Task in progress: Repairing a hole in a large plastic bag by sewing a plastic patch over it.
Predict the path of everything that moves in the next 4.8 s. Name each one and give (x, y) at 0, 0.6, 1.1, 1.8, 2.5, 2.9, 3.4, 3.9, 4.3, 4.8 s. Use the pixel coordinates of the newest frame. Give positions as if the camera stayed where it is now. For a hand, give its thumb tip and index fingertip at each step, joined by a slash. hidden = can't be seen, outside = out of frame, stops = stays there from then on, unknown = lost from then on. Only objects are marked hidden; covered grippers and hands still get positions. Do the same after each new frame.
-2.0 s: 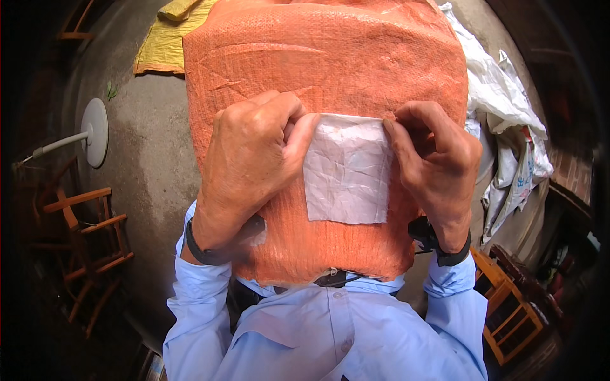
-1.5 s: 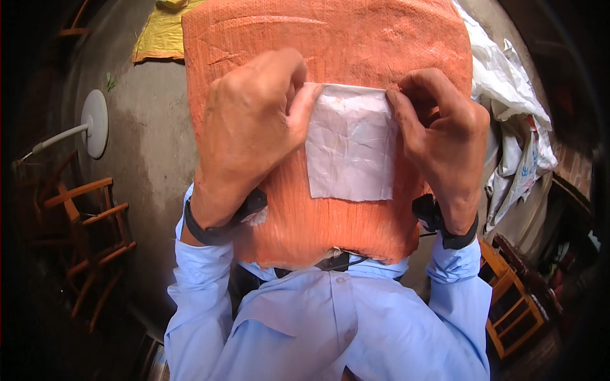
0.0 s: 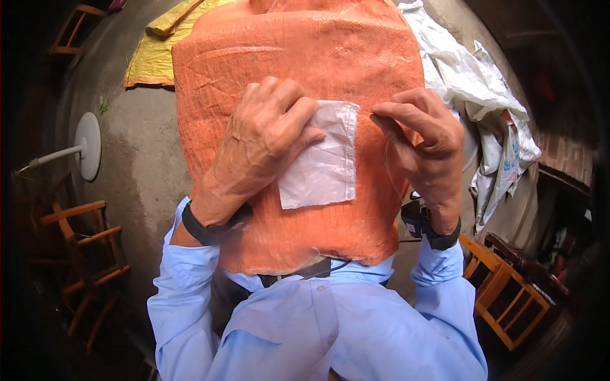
white plastic patch: (322, 157) (328, 170) (328, 161) (325, 162) (327, 162) (327, 163) (326, 157) (325, 156) (337, 153) (334, 151)
sewing needle with white thread: (370, 113) (372, 122) (374, 129) (365, 163) (362, 112) (354, 114) (345, 107) (339, 104) (343, 107) (348, 110)
left hand: (321, 134)/(311, 110) (326, 136)/(330, 120) (333, 142)/(341, 113) (329, 139)/(343, 108) (333, 150)/(345, 110) (330, 152)/(343, 113) (324, 141)/(334, 116) (316, 143)/(333, 116) (326, 136)/(332, 116) (331, 109)/(327, 100)
right hand: (381, 122)/(380, 110) (344, 110)/(349, 108) (368, 124)/(372, 118) (346, 191)/(347, 187) (372, 123)/(371, 112) (373, 126)/(367, 111) (356, 114)/(357, 103) (354, 115)/(360, 108) (348, 112)/(357, 109) (358, 102)/(366, 98)

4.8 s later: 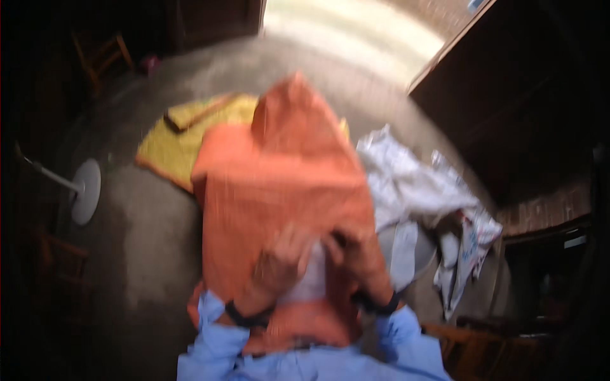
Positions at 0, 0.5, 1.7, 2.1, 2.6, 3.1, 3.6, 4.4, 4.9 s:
large orange woven plastic bag: (284, 210) (283, 227) (283, 224) stops
right hand: (326, 238)/(331, 235) (329, 251)/(332, 246) (334, 252)/(333, 248) (335, 249)/(334, 245) (337, 248)/(334, 244) (339, 247)/(339, 243) (334, 247)/(335, 242) (338, 247)/(339, 244) (335, 245)/(333, 243)

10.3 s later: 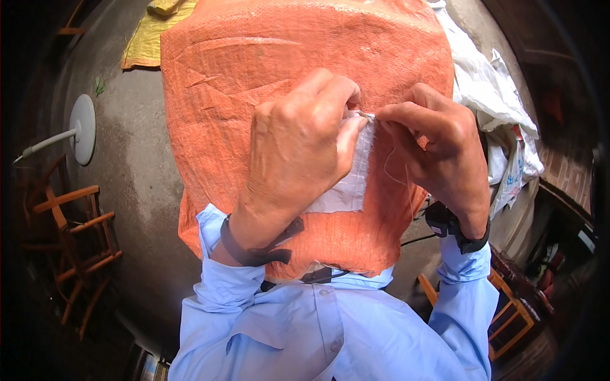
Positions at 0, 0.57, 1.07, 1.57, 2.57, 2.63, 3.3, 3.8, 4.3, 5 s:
white plastic patch: (352, 175) (352, 175) (349, 175) (352, 175) (341, 173) (341, 172) (342, 172) (343, 173) (342, 178) (338, 175)
sewing needle with white thread: (368, 115) (370, 115) (367, 116) (362, 115) (363, 116) (363, 115) (365, 117) (362, 114) (356, 113) (355, 114)
left hand: (353, 118)/(353, 104) (354, 118)/(352, 103) (354, 119)/(353, 104) (352, 119)/(352, 102) (336, 113)/(341, 104) (336, 113)/(341, 104) (337, 114)/(341, 105) (337, 114)/(343, 103) stops
right hand: (391, 131)/(392, 122) (394, 124)/(388, 114) (393, 123)/(387, 115) (388, 124)/(380, 112) (388, 124)/(382, 115) (389, 124)/(383, 115) (388, 124)/(384, 117) (388, 125)/(382, 117) (378, 123)/(370, 111) (369, 116)/(367, 107)

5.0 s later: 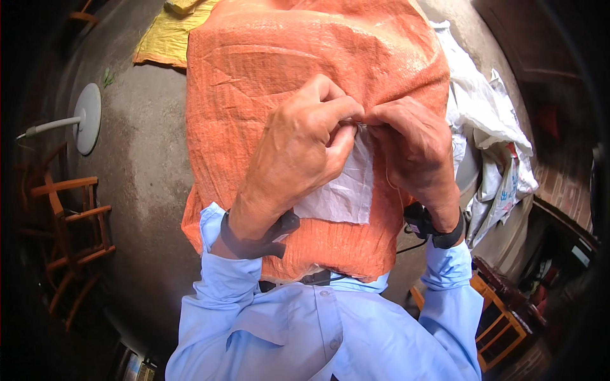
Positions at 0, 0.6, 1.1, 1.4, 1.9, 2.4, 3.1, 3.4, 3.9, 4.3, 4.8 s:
white plastic patch: (343, 179) (344, 177) (343, 178) (341, 177) (335, 173) (338, 175) (330, 169) (324, 166) (327, 167) (330, 176) (325, 169)
sewing needle with white thread: (362, 124) (365, 123) (368, 125) (365, 126) (356, 123) (362, 123) (322, 115) (308, 112) (323, 113) (354, 128) (136, 129)
large orange woven plastic bag: (315, 84) (318, 89) (319, 91) (322, 90) (322, 89) (322, 90) (319, 91) (315, 97) (317, 94) (319, 94) (316, 108)
left hand: (348, 124)/(355, 116) (349, 122)/(355, 114) (342, 126)/(349, 117) (340, 122)/(343, 124) (329, 122)/(343, 116) (342, 125)/(343, 124) (327, 120)/(336, 121) (292, 122)/(294, 124) (311, 116)/(311, 116) (339, 117)/(343, 119) (111, 141)/(113, 129)
right hand: (374, 127)/(374, 118) (382, 128)/(384, 124) (386, 132)/(390, 120) (377, 135)/(388, 121) (373, 132)/(385, 120) (375, 132)/(383, 120) (374, 129)/(381, 117) (373, 128)/(379, 115) (375, 132)/(381, 119) stops

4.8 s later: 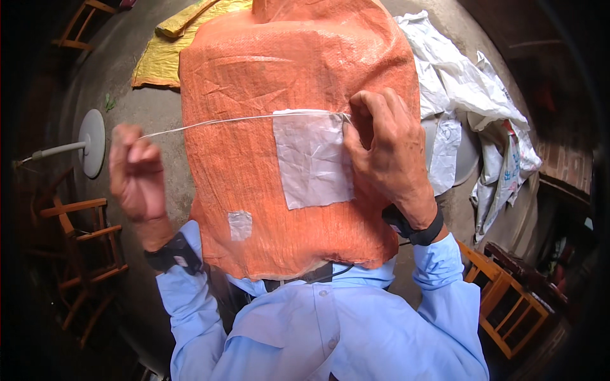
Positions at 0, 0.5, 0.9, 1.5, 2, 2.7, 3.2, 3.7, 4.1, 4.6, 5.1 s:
white plastic patch: (314, 159) (314, 159) (314, 159) (315, 158) (315, 158) (317, 156) (318, 166) (318, 166) (318, 166) (318, 166) (335, 172)
sewing needle with white thread: (141, 138) (104, 169) (85, 180) (76, 188) (74, 188) (72, 207) (385, 240) (376, 253) (555, 280) (572, 218) hidden
left hand: (120, 149)/(121, 138) (91, 184)/(91, 177) (76, 194)/(75, 189) (68, 201)/(67, 195) (68, 202)/(67, 195) (58, 226)/(58, 211) (368, 258)/(377, 250) (363, 257)/(367, 249) (257, 249)/(249, 225) (302, 176)/(321, 158) (323, 163)/(347, 138)
right hand: (358, 122)/(361, 105) (382, 141)/(370, 99) (377, 115)/(369, 98) (355, 113)/(367, 107) (357, 112)/(368, 107) (359, 109)/(369, 102) (389, 247)/(391, 234) (376, 256)/(379, 247) (548, 280)/(550, 283) (564, 222)/(567, 218) (354, 108)/(359, 105)

